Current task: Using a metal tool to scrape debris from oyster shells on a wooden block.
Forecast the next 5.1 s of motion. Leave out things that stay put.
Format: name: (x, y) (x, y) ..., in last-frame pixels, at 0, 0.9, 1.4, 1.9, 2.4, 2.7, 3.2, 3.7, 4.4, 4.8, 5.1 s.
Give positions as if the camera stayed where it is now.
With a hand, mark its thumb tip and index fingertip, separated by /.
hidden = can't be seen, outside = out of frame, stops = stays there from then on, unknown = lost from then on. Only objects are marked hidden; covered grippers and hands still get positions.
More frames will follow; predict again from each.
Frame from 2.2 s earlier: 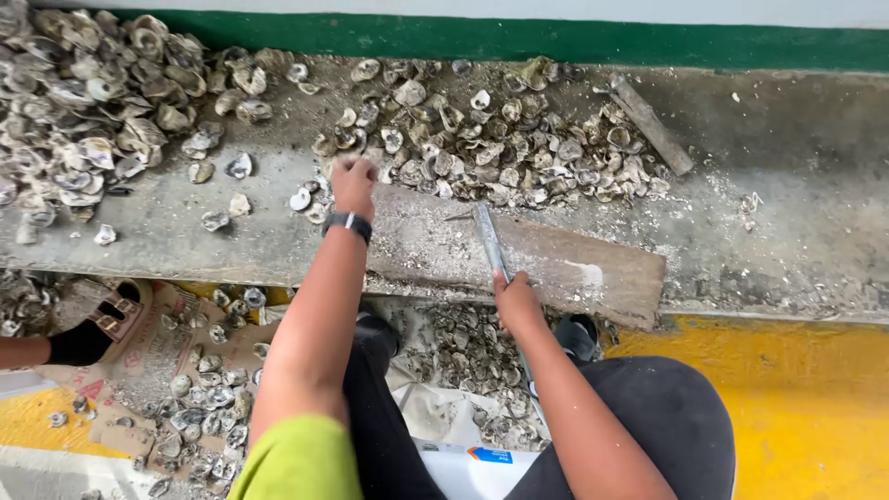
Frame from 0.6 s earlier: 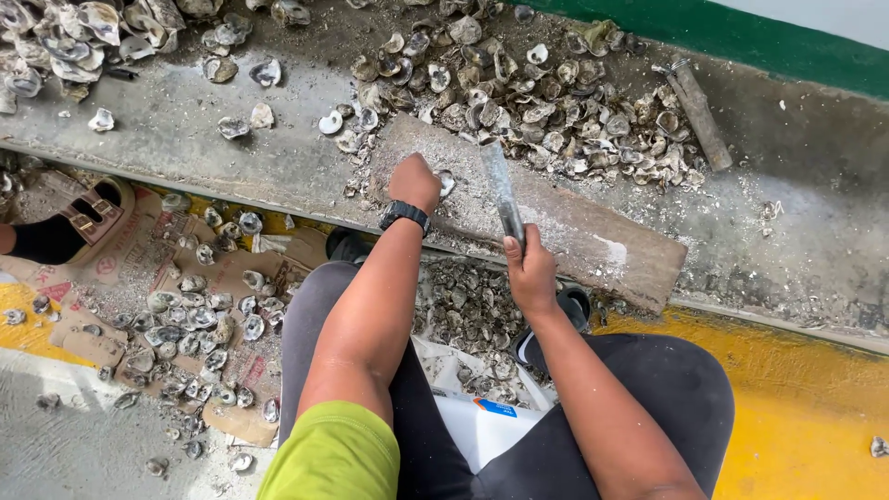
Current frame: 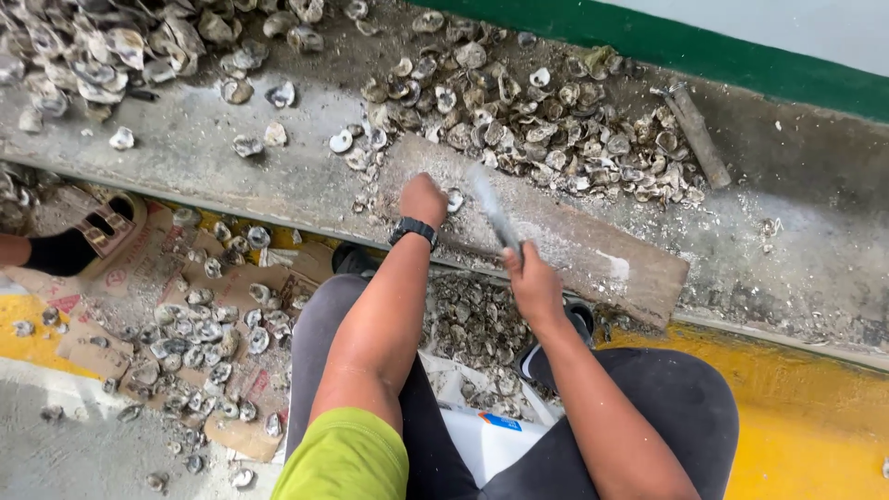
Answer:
metal pipe tool with spike: (511, 250) (531, 245) (535, 235) (531, 233) (511, 248) (509, 251) (509, 247) (526, 254) (515, 260) stops
pale oyster shell: (453, 200) (454, 196) (460, 188) (447, 194) (449, 192) (450, 192) (450, 189) (449, 173) (235, 291) hidden hidden
left hand: (436, 189)/(431, 186) (445, 191)/(433, 190) (440, 183)/(440, 177) (430, 178)/(431, 173) (438, 193)/(439, 176) (438, 192)/(440, 177) (440, 188)/(441, 175) (453, 185)/(439, 169) (251, 297)/(229, 299) (369, 170)/(351, 144) (509, 119)/(497, 91)
right hand: (505, 250)/(517, 258) (528, 251)/(526, 247) (534, 236)/(528, 248) (529, 235)/(524, 247) (510, 247)/(515, 262) (508, 252)/(514, 267) (508, 247)/(517, 259) (512, 247)/(515, 258) (507, 243)/(510, 260) (505, 256)/(518, 264) (506, 253)/(522, 263)

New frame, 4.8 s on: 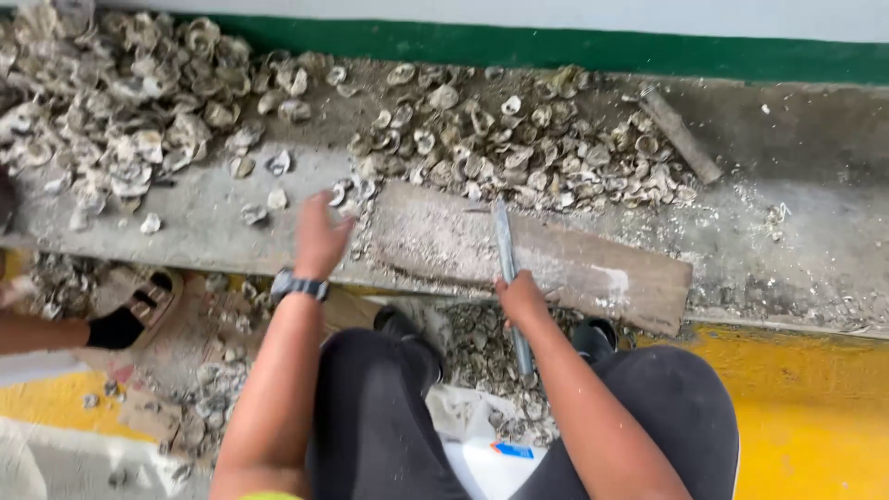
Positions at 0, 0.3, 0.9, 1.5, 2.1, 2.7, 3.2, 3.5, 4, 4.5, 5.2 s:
metal pipe tool with spike: (511, 285) (510, 278) (512, 273) (526, 280) (524, 283) (538, 270) (550, 273) (547, 272) (544, 274) (556, 269) (531, 276)
brownish oyster shell: hidden hidden (448, 152) (416, 201) hidden hidden hidden hidden (339, 260) (442, 204) (473, 231)
left hand: (351, 213)/(331, 192) (484, 139)/(469, 115) (445, 156)/(450, 152) (429, 212)/(426, 206) (312, 211)/(312, 207) (372, 331)/(361, 327) (379, 329)/(363, 327) (384, 334)/(361, 328) (342, 269)/(327, 262) (442, 211)/(438, 204) (456, 223)/(451, 219)
right hand: (498, 274)/(513, 280) (498, 272)/(516, 279) (499, 268)/(518, 274) (512, 276)/(518, 280) (510, 276)/(519, 284) (524, 269)/(536, 279) (533, 271)/(545, 278) (530, 269)/(543, 277) (527, 271)/(538, 276) (535, 272)/(538, 262) (520, 275)/(536, 271)

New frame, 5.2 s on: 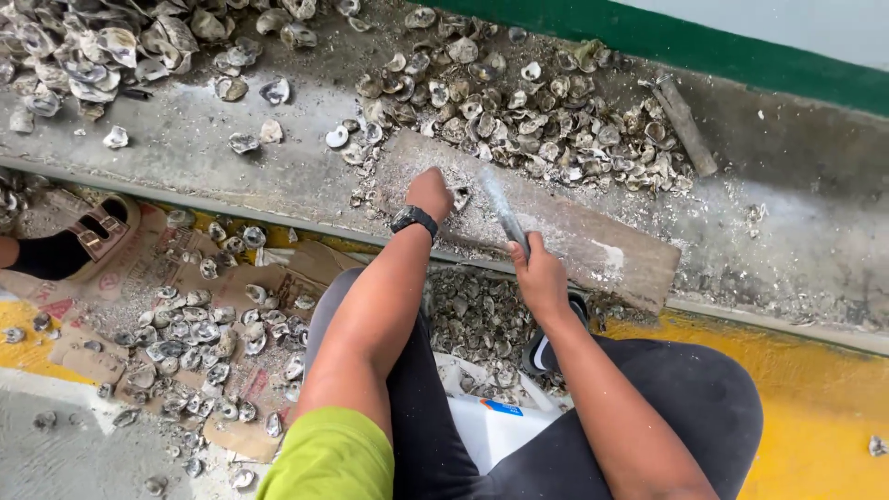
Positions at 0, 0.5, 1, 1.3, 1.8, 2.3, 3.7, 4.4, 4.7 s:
metal pipe tool with spike: (520, 246) (517, 244) (513, 249) (510, 246) (532, 236) (509, 244) (519, 232) (534, 225) (527, 228)
brownish oyster shell: (458, 197) (461, 192) (459, 192) (458, 190) (453, 189) (454, 190) (455, 187) (459, 160) (464, 174)
left hand: (443, 186)/(438, 181) (446, 184)/(440, 179) (441, 181)/(440, 175) (441, 178)/(441, 173) (442, 187)/(442, 174) (442, 189)/(445, 175) (440, 192)/(445, 175) (456, 171)/(453, 149) (455, 167)/(455, 174)
right hand: (509, 242)/(523, 241) (511, 241)/(522, 242) (505, 244)/(518, 250) (505, 242)/(520, 249) (529, 227)/(528, 240) (503, 242)/(512, 246) (509, 235)/(521, 238) (533, 222)/(527, 230) (525, 224)/(523, 236)

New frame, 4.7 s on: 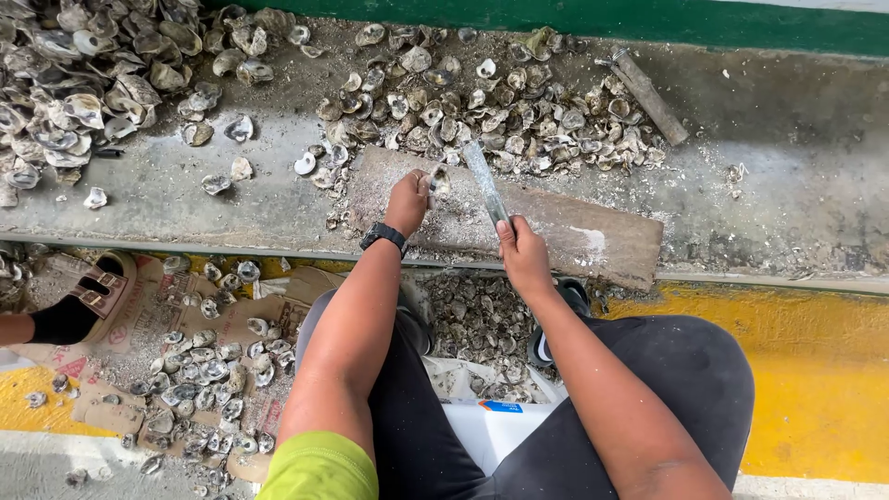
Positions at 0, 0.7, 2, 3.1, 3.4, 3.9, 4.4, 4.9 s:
metal pipe tool with spike: (503, 225) (494, 229) (511, 222) (499, 232) (489, 233) (499, 227) (502, 223) (509, 245)
brownish oyster shell: (438, 182) (437, 197) (440, 164) (408, 175) (407, 173) (397, 188) (423, 167) (404, 164)
left hand: (427, 176)/(429, 183) (426, 191)/(419, 189) (425, 170)/(428, 160) (409, 180)/(409, 183) (407, 179)/(407, 182) (394, 169)/(400, 165) (416, 176)/(407, 159) (412, 191)/(419, 181)

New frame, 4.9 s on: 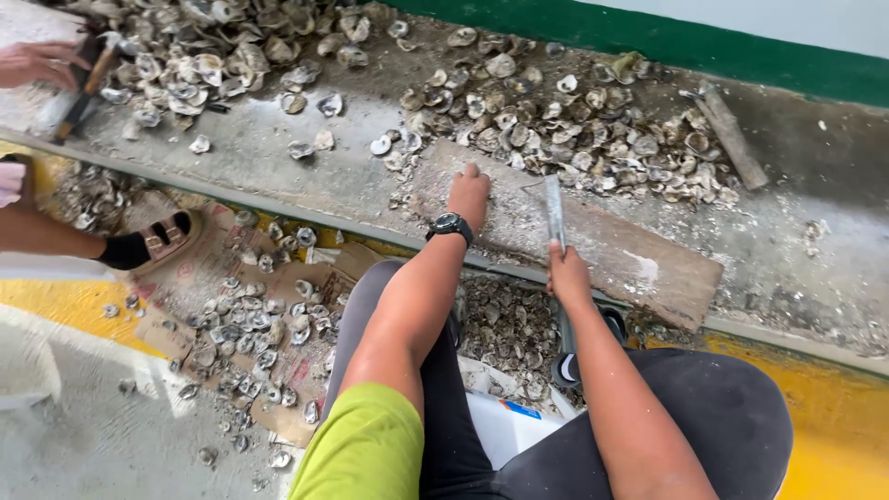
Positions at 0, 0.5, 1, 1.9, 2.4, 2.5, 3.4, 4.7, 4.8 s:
metal pipe tool with spike: (560, 264) (559, 268) (556, 262) (557, 252) (556, 252) (554, 244) (564, 254) (554, 255) (565, 239)
brownish oyster shell: (474, 169) (317, 220) hidden hidden hidden hidden hidden hidden hidden
white oyster shell: hidden hidden hidden (467, 106) (476, 204) (482, 202) (499, 205) (504, 208) (507, 189)
left hand: (476, 196)/(484, 188) (324, 228)/(315, 224) (364, 206)/(349, 186) (457, 110)/(457, 100) (469, 204)/(460, 203) (473, 203)/(462, 203) (481, 203)/(476, 209) (491, 201)/(480, 201) (498, 191)/(488, 189)
right hand: (553, 240)/(552, 261) (556, 243)/(554, 263) (552, 244)/(550, 263) (554, 239)/(553, 259) (544, 242)/(546, 246) (545, 241)/(549, 247) (549, 254)/(560, 250) (548, 247)/(561, 254) (559, 239)/(566, 247)

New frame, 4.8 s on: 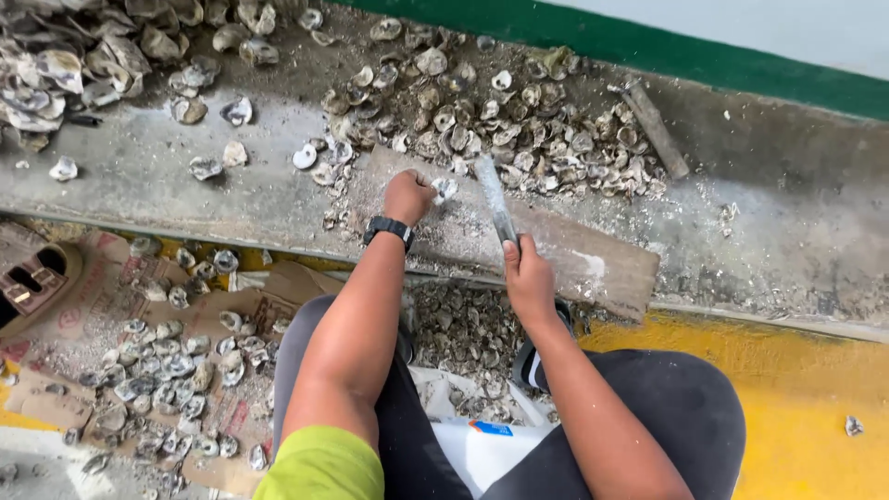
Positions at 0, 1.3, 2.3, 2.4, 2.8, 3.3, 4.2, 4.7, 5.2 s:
metal pipe tool with spike: (510, 243) (499, 260) (507, 258) (509, 255) (511, 252) (498, 260) (505, 246) (506, 249) (522, 242)
white oyster shell: (443, 189) (437, 202) (448, 208) (447, 208) (439, 205) (441, 206) (446, 206) (445, 191) (433, 163)
left hand: (434, 192)/(422, 191) (431, 199)/(430, 190) (430, 208)/(428, 202) (433, 207)/(425, 188) (444, 208)/(432, 196) (425, 202)/(415, 195) (430, 203)/(422, 208) (438, 194)/(434, 193) (429, 169)/(424, 162)
right hand: (505, 245)/(511, 250) (498, 254)/(511, 258) (502, 252)/(513, 261) (505, 252)/(514, 260) (507, 250)/(514, 260) (493, 260)/(506, 268) (500, 252)/(508, 260) (503, 247)/(515, 254) (523, 237)/(519, 254)

